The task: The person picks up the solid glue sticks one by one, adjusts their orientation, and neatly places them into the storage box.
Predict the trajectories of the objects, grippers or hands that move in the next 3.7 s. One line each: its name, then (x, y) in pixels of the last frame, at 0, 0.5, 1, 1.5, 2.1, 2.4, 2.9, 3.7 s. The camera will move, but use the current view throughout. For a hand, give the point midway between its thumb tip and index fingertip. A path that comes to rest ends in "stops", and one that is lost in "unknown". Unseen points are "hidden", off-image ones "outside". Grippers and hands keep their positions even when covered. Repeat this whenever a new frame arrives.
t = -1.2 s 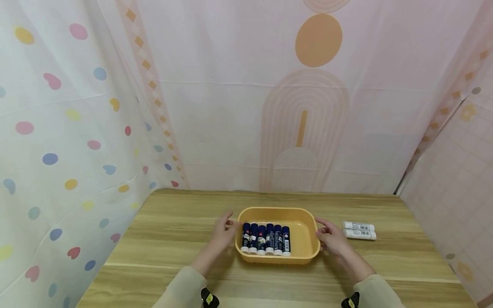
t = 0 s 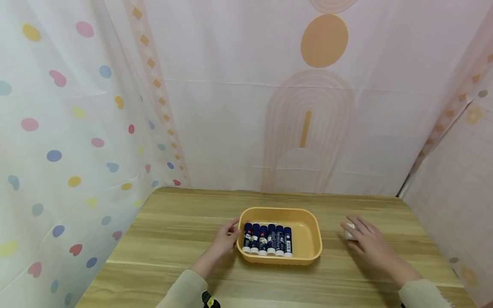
white glue stick: hidden (359, 236) (359, 238) (356, 233) (353, 227) (344, 226) (315, 230) (298, 239)
right hand: (331, 233) (341, 236) (342, 237) (343, 220) (341, 220) (333, 222) (303, 228) (285, 231)

